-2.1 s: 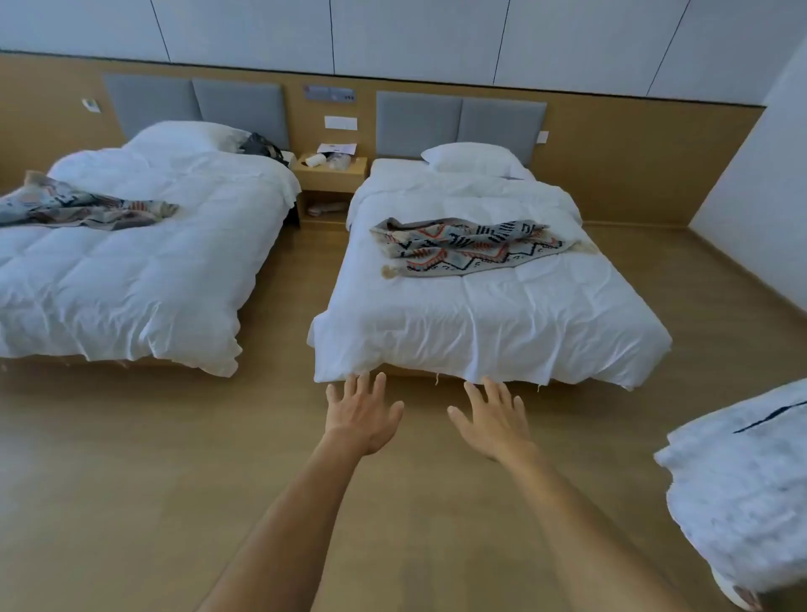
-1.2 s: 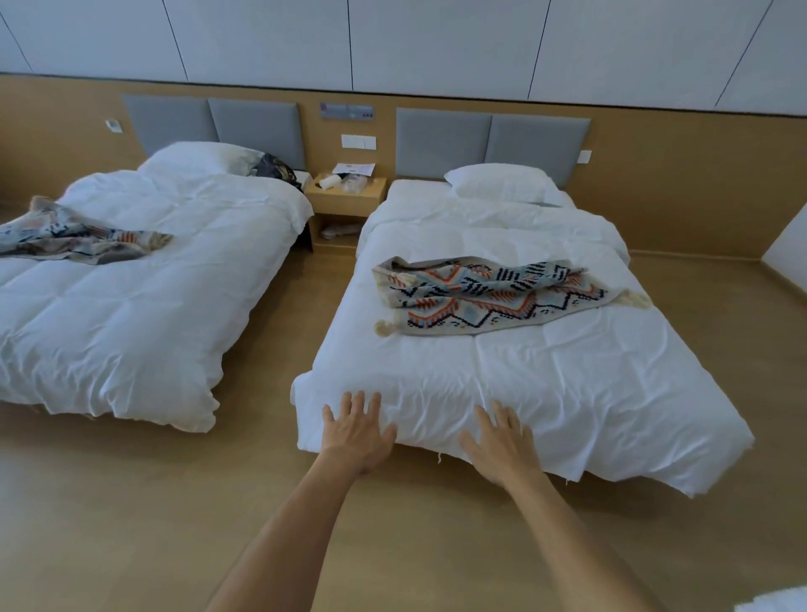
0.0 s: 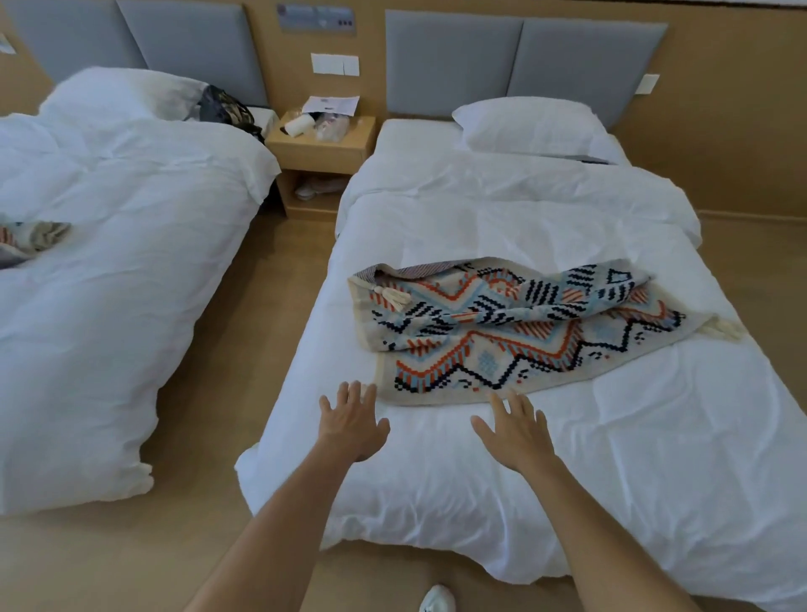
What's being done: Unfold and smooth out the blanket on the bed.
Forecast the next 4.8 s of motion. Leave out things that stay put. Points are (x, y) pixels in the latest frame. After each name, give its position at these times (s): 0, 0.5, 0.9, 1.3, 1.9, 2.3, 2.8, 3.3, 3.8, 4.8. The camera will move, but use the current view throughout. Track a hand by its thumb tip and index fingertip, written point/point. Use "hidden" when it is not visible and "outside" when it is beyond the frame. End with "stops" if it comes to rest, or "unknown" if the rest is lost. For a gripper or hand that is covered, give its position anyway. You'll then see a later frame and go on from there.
patterned knit blanket with tassels: (517, 319) (517, 319) (517, 319) (505, 327) (504, 329) (505, 333) (505, 333) (505, 333) (510, 331) (535, 343)
left hand: (384, 414)/(371, 383) (375, 371)/(371, 352) (385, 396)/(398, 366) (381, 399)/(390, 389) (332, 423)/(331, 425) (409, 419)/(412, 399) (530, 395)/(529, 378) (603, 385)/(607, 358) (606, 374)/(613, 352) (663, 507)/(675, 472)
right hand: (476, 415)/(491, 389) (436, 374)/(444, 354) (440, 395)/(437, 369) (454, 420)/(444, 395) (394, 451)/(387, 433) (461, 415)/(458, 403) (610, 388)/(605, 372) (671, 366)/(657, 341) (670, 365)/(659, 349) (801, 571)/(770, 527)

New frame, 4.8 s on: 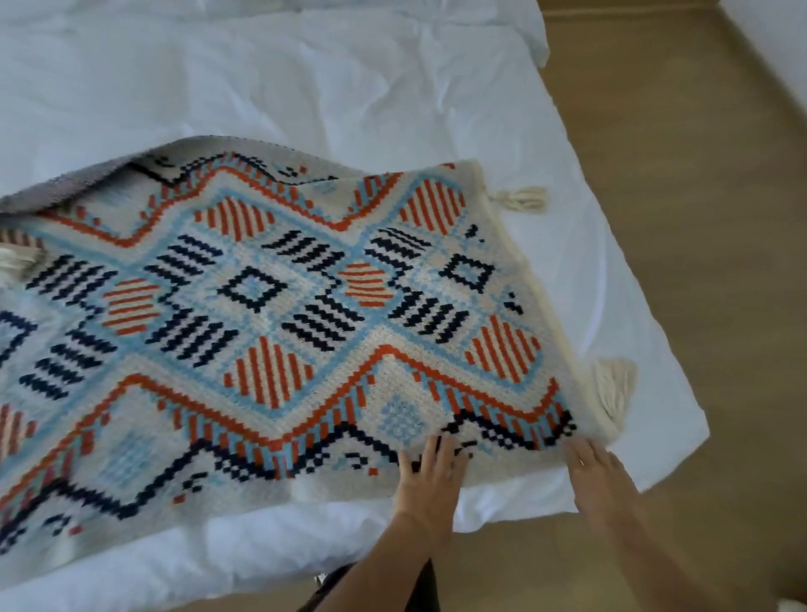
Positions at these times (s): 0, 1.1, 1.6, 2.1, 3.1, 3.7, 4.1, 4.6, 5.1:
patterned knit blanket with tassels: (250, 289) (249, 296) (249, 296) (234, 294) (208, 281) (269, 307) (269, 307) (269, 307) (260, 297)
left hand: (439, 503)/(460, 442) (164, 491)/(175, 450) (95, 359)/(95, 336) outside/(0, 231) outside (77, 217)/(70, 197) (243, 189)/(234, 163) (369, 178)/(377, 157) (374, 189)/(379, 189)
right hand: (603, 530)/(578, 472) (306, 448)/(299, 426) (204, 316)/(202, 295) (44, 249)/(40, 220) (55, 223)/(54, 188) (181, 197)/(196, 172) (368, 189)/(377, 175) (468, 175)/(452, 150) (449, 207)/(438, 186)

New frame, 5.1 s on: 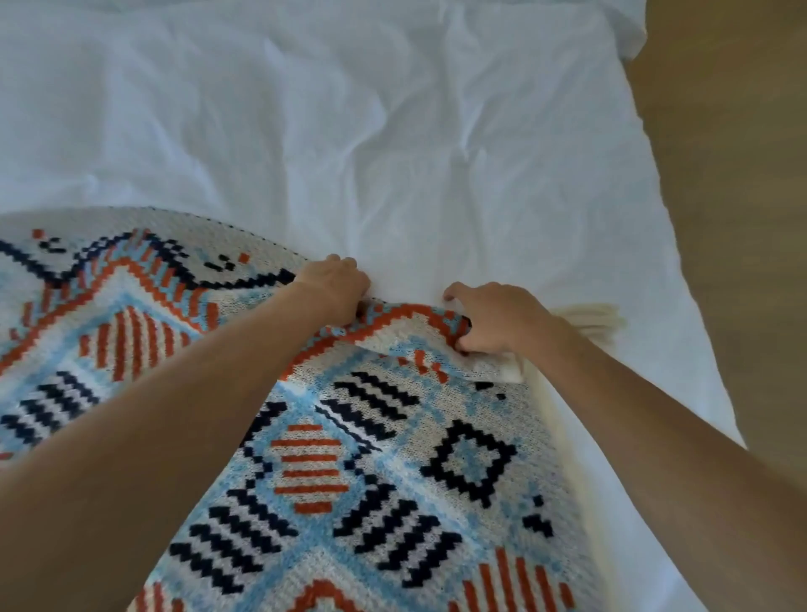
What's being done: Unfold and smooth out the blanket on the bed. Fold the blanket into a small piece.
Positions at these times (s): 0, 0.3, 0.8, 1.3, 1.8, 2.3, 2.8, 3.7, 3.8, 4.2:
patterned knit blanket with tassels: (177, 442) (171, 440) (182, 439) (146, 461) (146, 461) (146, 461) (139, 467) (108, 497) (93, 501) (35, 563)
left hand: (344, 296)/(354, 290) (339, 216)/(339, 225) (367, 192)/(369, 183) (418, 289)/(414, 243) (503, 534)/(506, 457) outside/(547, 585) outside outside outside outside
right hand: (455, 338)/(444, 292) (432, 284)/(446, 319) (519, 163)/(520, 145) (458, 314)/(473, 274) (585, 593)/(603, 534) outside outside outside outside outside

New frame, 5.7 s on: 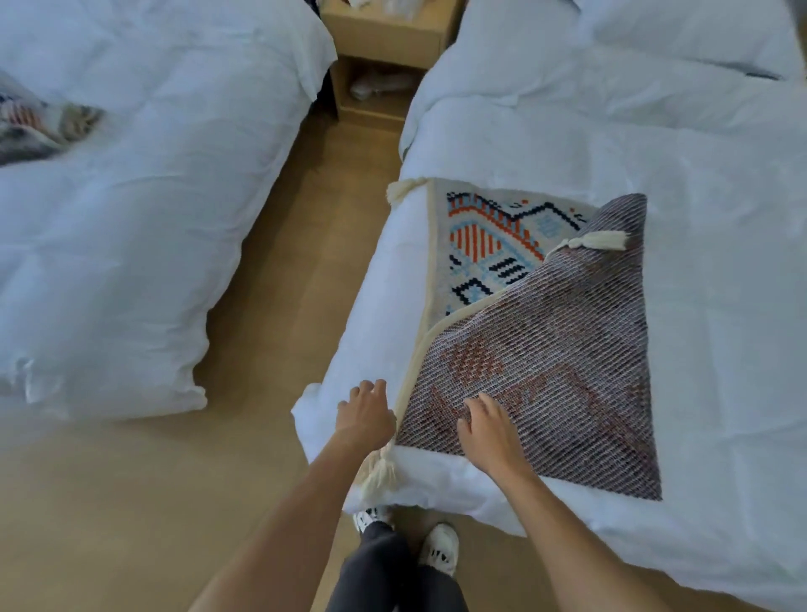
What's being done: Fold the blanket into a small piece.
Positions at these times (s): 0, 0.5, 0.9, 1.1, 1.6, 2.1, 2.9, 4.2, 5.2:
patterned knit blanket with tassels: (542, 347) (542, 347) (542, 347) (542, 347) (542, 347) (542, 347) (542, 347) (521, 328) (523, 311)
left hand: (386, 405)/(380, 380) (233, 334)/(230, 308) (145, 270)/(145, 234) (181, 244)/(182, 208) (318, 192)/(329, 161) (434, 208)/(460, 188) (503, 168)/(538, 167) (531, 226)/(546, 232) (445, 176)/(452, 193)
right hand: (460, 414)/(469, 392) (319, 336)/(342, 315) (203, 266)/(236, 247) (218, 245)/(253, 227) (332, 199)/(366, 213) (419, 243)/(431, 268) (457, 184)/(468, 214) (464, 287)/(483, 291) (420, 263)/(431, 254)

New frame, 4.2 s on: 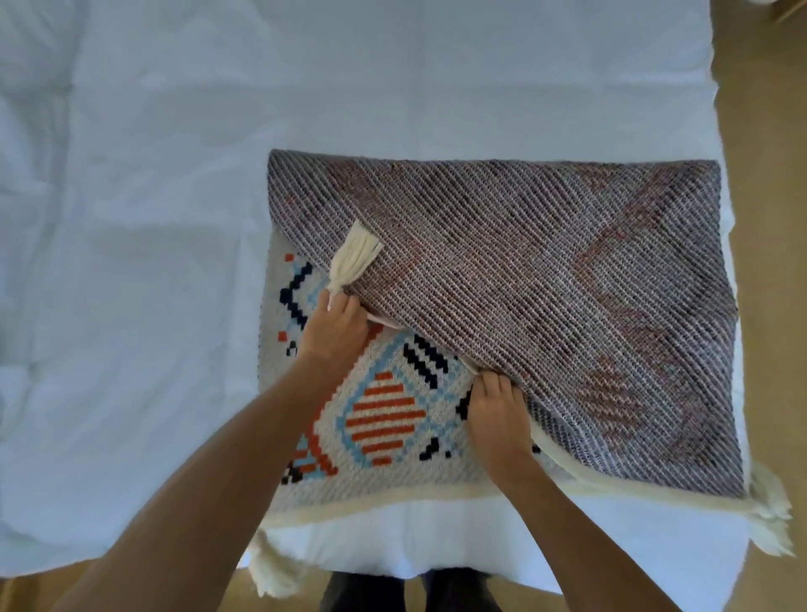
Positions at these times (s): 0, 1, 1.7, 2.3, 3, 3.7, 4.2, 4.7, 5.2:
patterned knit blanket with tassels: (498, 322) (490, 332) (487, 335) (476, 336) (463, 333) (467, 334) (495, 333) (459, 350) (381, 344)
left hand: (354, 329)/(357, 302) (253, 503)/(288, 476) (277, 534)/(248, 489) (259, 526)/(242, 490) (494, 491)/(492, 438) (601, 485)/(591, 442) (730, 350)/(723, 321) (494, 320)/(508, 264) (293, 338)/(294, 286)
right hand: (485, 427)/(488, 396) (463, 519)/(447, 505) (441, 567)/(431, 518) (439, 582)/(431, 521) (708, 538)/(717, 492) (734, 492)/(736, 501) (690, 461)/(688, 424) (485, 497)/(478, 443) (281, 511)/(276, 460)

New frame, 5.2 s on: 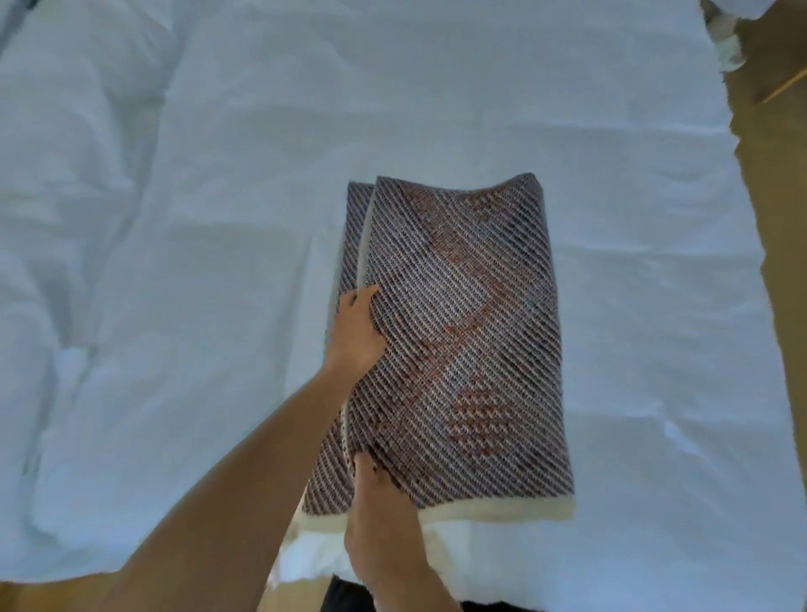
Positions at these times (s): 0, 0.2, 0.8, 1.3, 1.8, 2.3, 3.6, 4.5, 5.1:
patterned knit blanket with tassels: (454, 341) (436, 345) (439, 339) (436, 340) (437, 339) (437, 328) (439, 380) (428, 437) (429, 427)
left hand: (369, 330)/(372, 281) (353, 328)/(349, 292) (348, 486)/(319, 456) (319, 521)/(301, 490) (379, 264)/(373, 234) (363, 203)/(372, 179) (355, 373)/(375, 341) (390, 465)/(374, 446) (433, 424)/(423, 379)
right hand: (361, 497)/(354, 446) (334, 501)/(327, 451) (404, 470)/(396, 457) (430, 446)/(421, 410) (504, 289)/(503, 266) (478, 230)/(484, 202) (550, 378)/(541, 352) (503, 478)/(506, 461) (444, 420)/(453, 379)

